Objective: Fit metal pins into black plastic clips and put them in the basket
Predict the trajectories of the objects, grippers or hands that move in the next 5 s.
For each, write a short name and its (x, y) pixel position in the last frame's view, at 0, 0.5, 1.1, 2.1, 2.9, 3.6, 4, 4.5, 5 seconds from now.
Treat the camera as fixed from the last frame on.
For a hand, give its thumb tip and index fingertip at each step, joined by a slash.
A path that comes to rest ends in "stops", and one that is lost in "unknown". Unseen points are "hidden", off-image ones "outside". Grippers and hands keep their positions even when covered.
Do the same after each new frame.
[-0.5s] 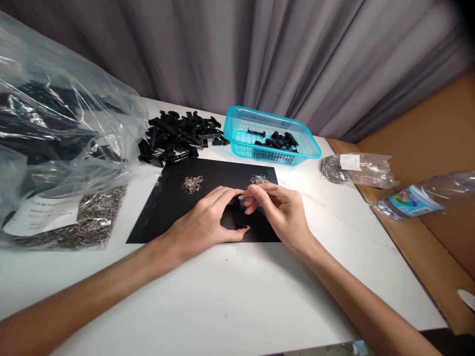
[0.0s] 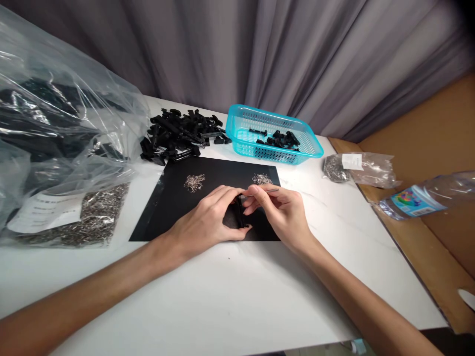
black plastic clip: (239, 211) (240, 210) (250, 181) hidden hidden hidden hidden hidden hidden
black plastic clip: hidden hidden hidden hidden hidden (186, 160) (203, 169) (220, 176) (231, 186)
thin metal pick tool: (251, 196) (280, 179) hidden hidden (257, 205) (255, 203) (259, 201) (258, 203) hidden
left hand: (244, 225)/(247, 197) (244, 224)/(247, 195) (235, 198)/(228, 161) (180, 159)/(184, 159) (184, 152)/(192, 154) (196, 163)/(191, 154) (215, 171)/(214, 171) (236, 181)/(234, 181) (239, 188)/(234, 188)
right hand: (251, 189)/(245, 199) (268, 175)/(267, 188) (248, 174)/(252, 184) (249, 208)/(238, 199) (256, 194)/(243, 194) (252, 195)/(247, 196) (254, 194)/(248, 194) (251, 195)/(247, 196) (252, 191)/(249, 194)

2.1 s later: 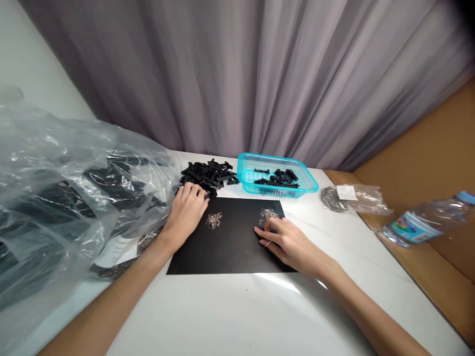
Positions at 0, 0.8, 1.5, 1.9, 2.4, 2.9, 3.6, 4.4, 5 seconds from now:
black plastic clip: hidden hidden (211, 199) (227, 207) (240, 213) (249, 220) (256, 227) (258, 238) (258, 239)
left hand: (207, 199)/(210, 198) (211, 194)/(215, 194) (219, 201)/(215, 194) (236, 209)/(235, 208) (253, 217)/(251, 216) (256, 222)/(251, 221) (254, 224)/(261, 217) (267, 264)/(263, 228) (269, 264)/(263, 230)
right hand: (265, 239)/(254, 231) (269, 226)/(259, 226) (266, 227)/(262, 228) (268, 226)/(263, 226) (265, 227)/(263, 229) (266, 224)/(264, 226) (263, 225)/(261, 227) stops

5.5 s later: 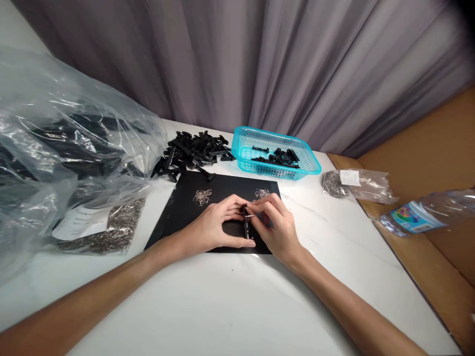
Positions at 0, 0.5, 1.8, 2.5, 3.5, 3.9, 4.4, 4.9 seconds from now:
black plastic clip: (246, 222) (244, 221) (245, 225) (244, 224) (243, 222) (221, 176) (176, 154) (182, 159)
thin metal pick tool: (251, 216) (251, 224) (263, 199) (261, 206) (257, 208) (244, 206) (231, 205) (220, 203)
left hand: (256, 250)/(254, 211) (253, 246)/(251, 211) (252, 249)/(256, 213) (254, 251)/(255, 212) (252, 246)/(252, 211) (235, 190)/(229, 171) (181, 140)/(187, 149) (196, 153)/(191, 153)
right hand: (254, 210)/(250, 214) (251, 218)/(241, 211) (251, 207)/(253, 212) (264, 200)/(255, 207) (259, 202)/(248, 207) (277, 196)/(265, 213) (210, 213)/(204, 191) (218, 200)/(216, 201)

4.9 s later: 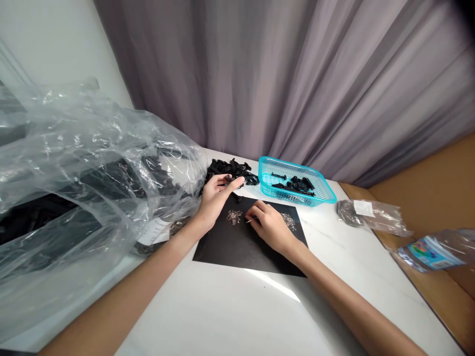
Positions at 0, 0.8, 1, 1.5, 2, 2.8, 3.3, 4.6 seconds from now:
black plastic clip: (229, 181) (233, 183) (234, 184) (236, 184) (240, 186) (244, 190) (250, 200) (267, 218)
thin metal pick tool: (251, 220) hidden hidden hidden hidden (257, 233) hidden hidden
left hand: (243, 178)/(234, 176) (250, 183)/(240, 181) (251, 183)/(240, 181) (250, 185)/(241, 180) (255, 190)/(243, 182) (259, 195)/(245, 184) (263, 212)/(252, 190) (272, 234)/(275, 205)
right hand: (249, 216)/(246, 217) (244, 228)/(237, 218) (245, 224)/(240, 218) (244, 231)/(237, 222) (249, 229)/(241, 219) (254, 228)/(249, 227) (259, 241)/(252, 233) (276, 229)/(271, 228)

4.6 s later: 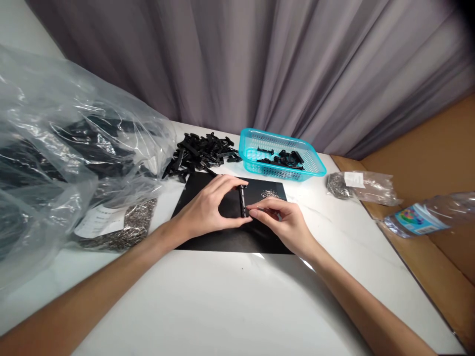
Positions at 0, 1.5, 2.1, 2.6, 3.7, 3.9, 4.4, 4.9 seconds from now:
thin metal pick tool: hidden (269, 222) (266, 221) (264, 221) (267, 216) (263, 211) (261, 208) (258, 211)
left hand: (248, 217)/(250, 185) (244, 210)/(254, 181) (244, 212)/(254, 186) (246, 216)/(258, 192) (245, 216)/(248, 187) (244, 214)/(246, 187) stops
right hand: (251, 212)/(247, 210) (251, 214)/(250, 219) (252, 221)/(247, 223) (249, 225)/(249, 228) (266, 199)/(260, 221) (258, 210)/(253, 213) (256, 206)/(252, 211) (254, 208)/(250, 213)

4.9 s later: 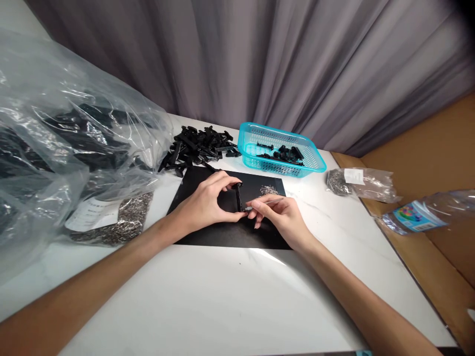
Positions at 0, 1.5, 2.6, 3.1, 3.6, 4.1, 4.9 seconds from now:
black plastic clip: (238, 198) (240, 195) (240, 196) (241, 202) (237, 201) (241, 202) (288, 135)
thin metal pick tool: (256, 207) (280, 194) (256, 205) (260, 203) (258, 204) (257, 204) (300, 124)
left hand: (241, 210)/(243, 185) (244, 209)/(244, 182) (246, 209)/(246, 181) (247, 213)/(245, 192) (246, 213)/(243, 191) (247, 217)/(246, 189) (207, 173)/(217, 166)
right hand: (252, 204)/(248, 208) (264, 191)/(258, 200) (253, 203)/(245, 211) (258, 198)/(246, 206) (256, 197)/(248, 209) (256, 196)/(248, 209) (300, 111)/(287, 132)

